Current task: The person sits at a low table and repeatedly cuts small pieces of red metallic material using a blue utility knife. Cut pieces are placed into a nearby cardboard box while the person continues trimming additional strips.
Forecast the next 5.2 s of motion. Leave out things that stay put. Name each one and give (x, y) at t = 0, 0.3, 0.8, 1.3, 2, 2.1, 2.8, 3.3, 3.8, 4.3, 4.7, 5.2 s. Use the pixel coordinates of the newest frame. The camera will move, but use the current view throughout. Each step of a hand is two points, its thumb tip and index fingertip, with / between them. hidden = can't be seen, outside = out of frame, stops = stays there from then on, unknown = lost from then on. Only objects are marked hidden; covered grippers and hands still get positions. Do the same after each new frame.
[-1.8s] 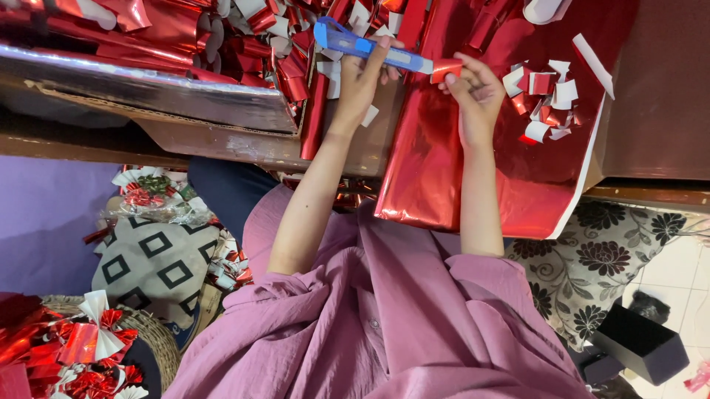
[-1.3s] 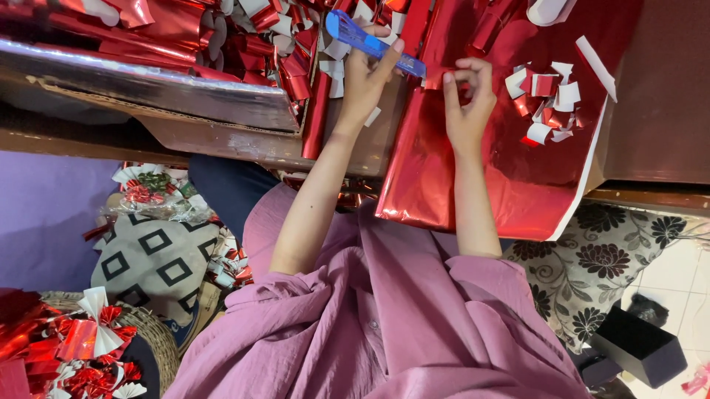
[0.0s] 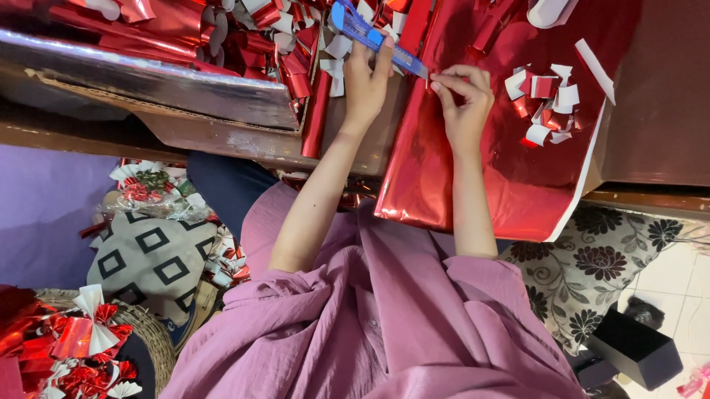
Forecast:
left hand: (388, 44)/(390, 41) (388, 42)/(390, 38) (386, 42)/(387, 37) (387, 42)/(390, 42) (389, 44)/(391, 43) (387, 43)/(389, 39) (390, 43)/(390, 45) (391, 43)/(392, 46) (392, 42)/(393, 46) (394, 43)/(395, 37) (401, 47)/(404, 34) (388, 38)/(392, 29)
right hand: (432, 79)/(432, 76) (432, 78)/(434, 75) (429, 84)/(424, 78) (429, 81)/(426, 83) (424, 84)/(428, 80) (425, 83)/(428, 80) (431, 80)/(439, 74) (432, 80)/(437, 74) (432, 80)/(435, 73) (433, 81)/(435, 75) (431, 81)/(434, 76) (438, 86)/(441, 62)

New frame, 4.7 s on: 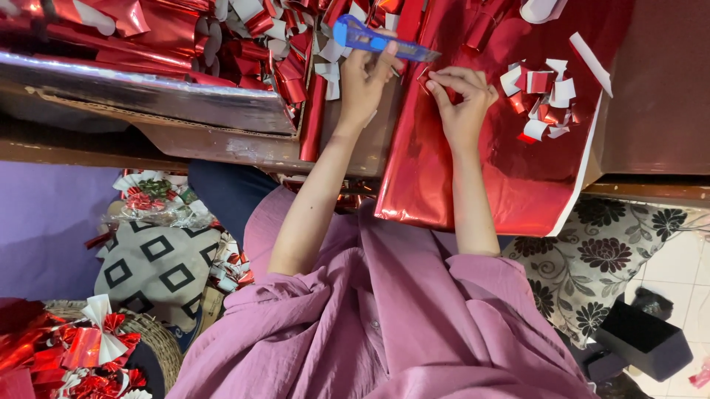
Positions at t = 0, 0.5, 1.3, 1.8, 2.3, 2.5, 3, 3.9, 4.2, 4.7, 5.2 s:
blue utility knife: (385, 44) (376, 39) (376, 40) (378, 42) (379, 42) (388, 47) (401, 61) (400, 67) (401, 66) (402, 64) (386, 50)
small red foil piece: (425, 78) (435, 78) (523, 77) hidden hidden hidden hidden hidden hidden hidden hidden
small red foil piece: hidden hidden (483, 37) (482, 40) (459, 67) (442, 75) (433, 79) (433, 87) (433, 87) (438, 84) (459, 72)
left hand: (394, 49)/(397, 35) (381, 41)/(385, 31) (383, 39)/(387, 29) (384, 41)/(388, 34) (386, 38)/(387, 30) (401, 48)/(401, 32) (428, 79)/(423, 63) (429, 82)/(420, 72) (428, 81)/(418, 72) (431, 82)/(421, 66) (373, 43)/(394, 25)
right hand: (426, 81)/(429, 76) (433, 86)/(435, 62) (520, 70)/(557, 58) (472, 49)/(495, 15) (461, 66)/(473, 48) (442, 77)/(460, 59) (425, 85)/(453, 69) (429, 85)/(431, 80) (432, 84)/(434, 68) (423, 91)/(434, 68) (460, 70)/(461, 68)

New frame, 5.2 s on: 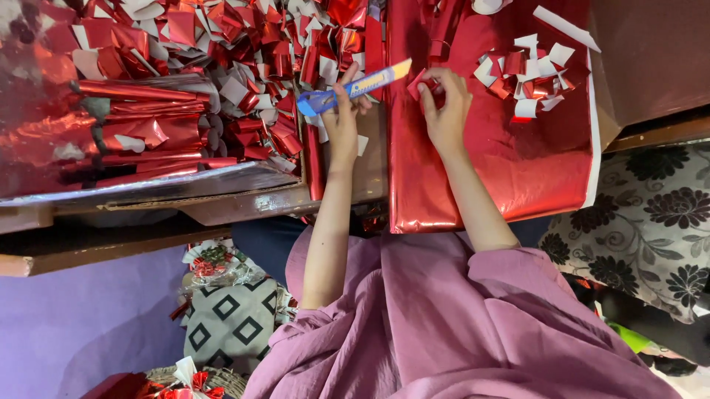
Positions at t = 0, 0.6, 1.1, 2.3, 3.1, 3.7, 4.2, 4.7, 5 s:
small red foil piece: (420, 86) (411, 90) (410, 91) (404, 92) stops
left hand: (337, 88)/(354, 66) (357, 84)/(363, 91) (365, 84)/(370, 84) (349, 85)/(350, 79) (350, 85)/(352, 82) (364, 88)/(364, 88) (356, 85)/(361, 87) (354, 85)/(355, 82) (359, 86)/(360, 81)
right hand: (422, 84)/(422, 82) (419, 87)/(416, 83) (416, 89)/(413, 86) (404, 94)/(408, 84) (406, 95)/(408, 86) stops

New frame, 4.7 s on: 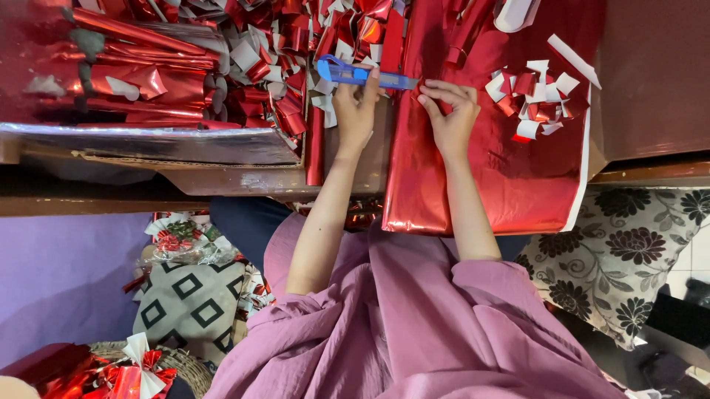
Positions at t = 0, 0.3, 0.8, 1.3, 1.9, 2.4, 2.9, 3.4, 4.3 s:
blue utility knife: (367, 76) (371, 77) (363, 74) (366, 76) (365, 77) (364, 79) (366, 74) (383, 77) (383, 84)
small red foil piece: (420, 90) (420, 90) (427, 97) (439, 99) (501, 90) (498, 107) (494, 123) stops
small red foil piece: (456, 57) (456, 57) (456, 57) (456, 57) (456, 57) (459, 43) (447, 71) (418, 93) (412, 102)
left hand: (374, 73)/(374, 71) (379, 76)/(380, 71) (368, 70)/(369, 66) (370, 72)/(372, 69) (371, 73)/(373, 70) (372, 74)/(372, 68) (378, 71)/(375, 59) (392, 78)/(399, 57) (407, 95)/(397, 75)
right hand: (419, 95)/(422, 87) (419, 95)/(421, 88) (420, 98)/(431, 73) (433, 97)/(438, 87) (497, 91)/(503, 85) (461, 55)/(468, 42) (437, 82)/(456, 65) (412, 106)/(436, 69) (413, 99)/(419, 91)

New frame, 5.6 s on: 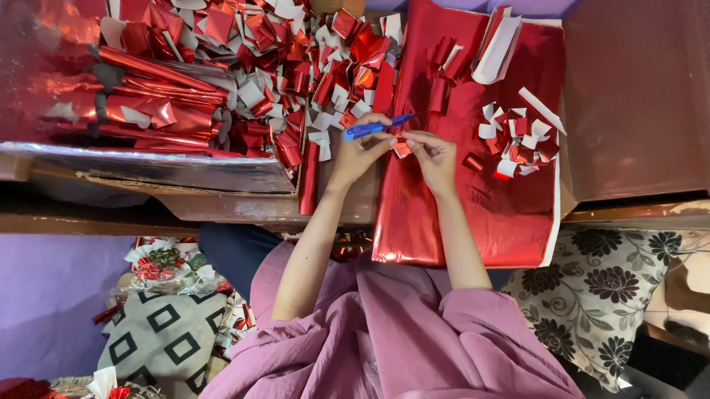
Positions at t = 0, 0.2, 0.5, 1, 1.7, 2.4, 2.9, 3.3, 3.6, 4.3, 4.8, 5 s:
blue utility knife: (377, 126) (378, 126) (377, 127) (361, 110) (351, 108) (349, 119) (356, 121) stops
small red foil piece: (401, 146) (401, 146) (400, 146) (417, 134) (407, 135) stops
left hand: (397, 139)/(393, 120) (398, 140)/(393, 121) (397, 139)/(392, 121) (373, 108)/(378, 111) (349, 103)/(359, 108) (341, 110)/(351, 109) (356, 110)/(360, 113) (367, 113)/(367, 112) stops
right hand: (404, 140)/(401, 133) (404, 141)/(402, 133) (404, 141)/(408, 128) (417, 135)/(429, 123) (410, 141)/(404, 129) stops

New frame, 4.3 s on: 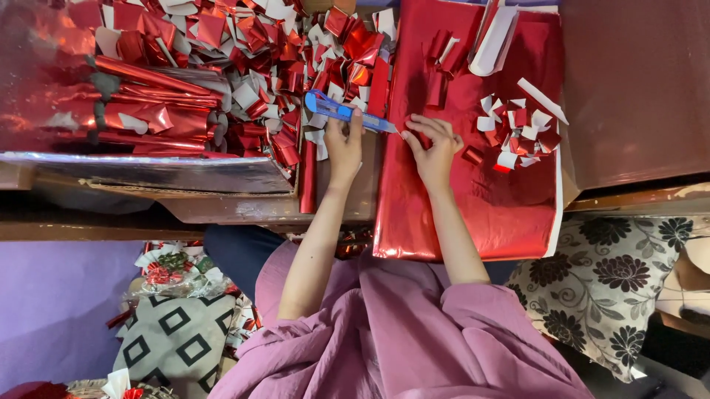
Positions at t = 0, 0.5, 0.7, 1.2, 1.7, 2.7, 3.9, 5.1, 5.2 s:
right hand: (403, 132)/(406, 125) (402, 132)/(405, 125) (402, 132)/(404, 126) (402, 132)/(403, 126) (403, 133)/(403, 127) (405, 133)/(403, 123) (400, 135)/(400, 122) (428, 125)/(428, 108) (438, 121)/(435, 97)

